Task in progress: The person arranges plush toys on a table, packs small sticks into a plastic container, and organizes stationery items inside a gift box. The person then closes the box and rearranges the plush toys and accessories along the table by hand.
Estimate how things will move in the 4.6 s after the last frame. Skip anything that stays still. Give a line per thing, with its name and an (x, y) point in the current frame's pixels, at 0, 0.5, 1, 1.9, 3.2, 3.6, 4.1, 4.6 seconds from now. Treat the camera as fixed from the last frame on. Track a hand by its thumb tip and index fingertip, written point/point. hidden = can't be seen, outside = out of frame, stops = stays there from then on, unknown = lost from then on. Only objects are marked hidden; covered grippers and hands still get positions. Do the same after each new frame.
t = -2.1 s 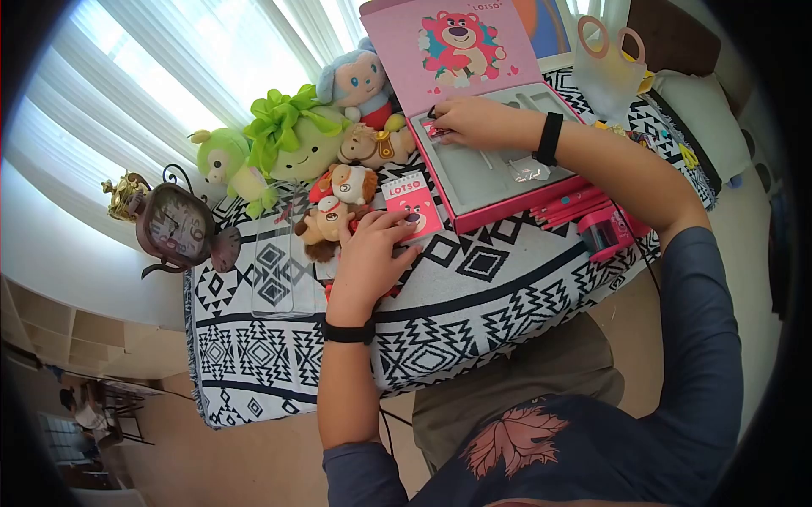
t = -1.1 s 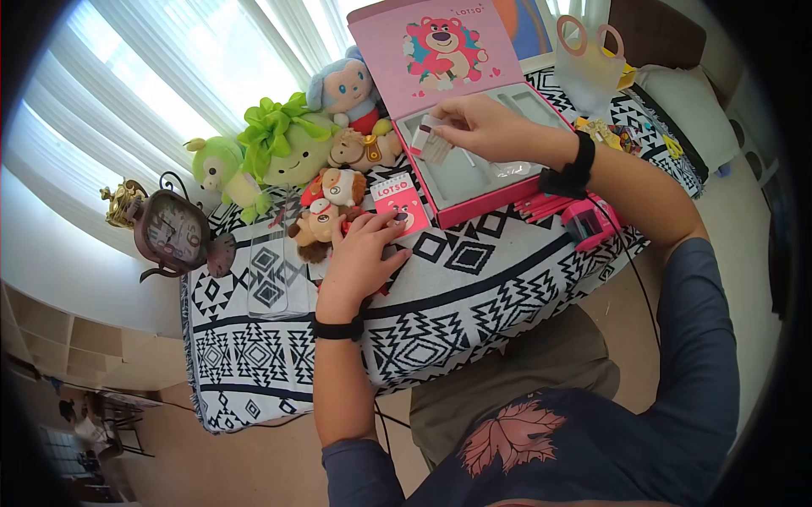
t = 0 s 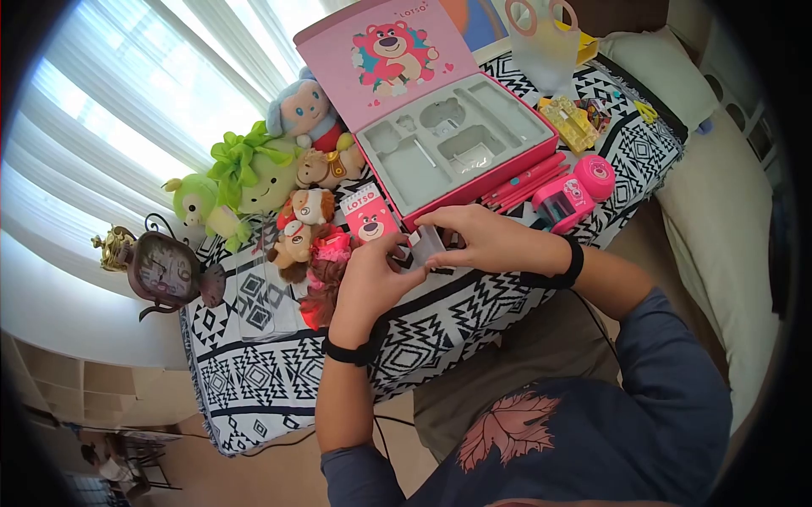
small clear plastic container: (424, 246) (419, 240) (430, 209) (367, 212) (372, 229) stops
pink Lotso gift box: (453, 143) (453, 143) (453, 143) (453, 143) (447, 141) (462, 130) (462, 142) (462, 139)
left hand: (425, 272)/(406, 243) (411, 266)/(392, 237) (418, 270)/(401, 249) (364, 223)/(347, 220) (353, 88)/(331, 93) (358, 115)/(312, 93) (436, 197)/(399, 143) (432, 195)/(404, 158)
right hand: (436, 266)/(424, 227) (441, 255)/(416, 217) (440, 223)/(428, 195) (469, 237)/(457, 204) (605, 258)/(598, 249) (598, 132)/(586, 98) (550, 146)/(520, 98) (551, 133)/(526, 101)

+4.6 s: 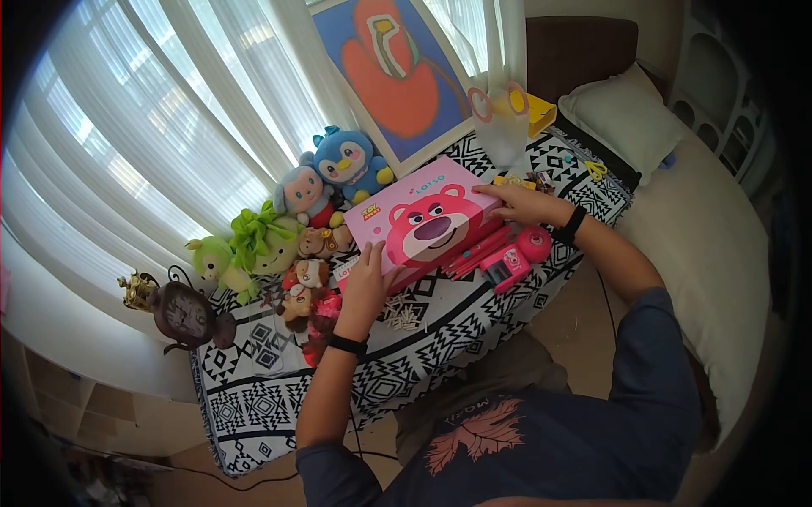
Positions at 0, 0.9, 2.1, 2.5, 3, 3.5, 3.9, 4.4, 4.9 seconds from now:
light blue plush with red shirt: (306, 194) (306, 194) (296, 163) (403, 225) (389, 233) stops
blue penguin plush: (349, 162) (349, 162) (349, 162) (349, 162) (341, 165) (362, 167) (452, 156) (447, 185) (441, 186)
green leafy cabbage plush: (266, 241) (266, 241) (266, 241) (266, 241) (266, 241) (274, 237) (275, 229) (322, 258) (324, 278)
left hand: (401, 268)/(380, 241) (400, 274)/(383, 257) (333, 117)/(324, 133) (425, 250)/(397, 205) (306, 298)/(283, 277) (275, 259)/(251, 227) (261, 243)/(255, 237) (338, 295)/(324, 287) (244, 266)/(235, 262)
right hand: (494, 213)/(475, 189) (477, 223)/(474, 209) (471, 230)/(485, 219) (433, 193)/(420, 165) (329, 178)/(309, 146) (377, 185)/(354, 145) (470, 176)/(458, 139) (478, 220)/(462, 201) (475, 240)/(455, 205)

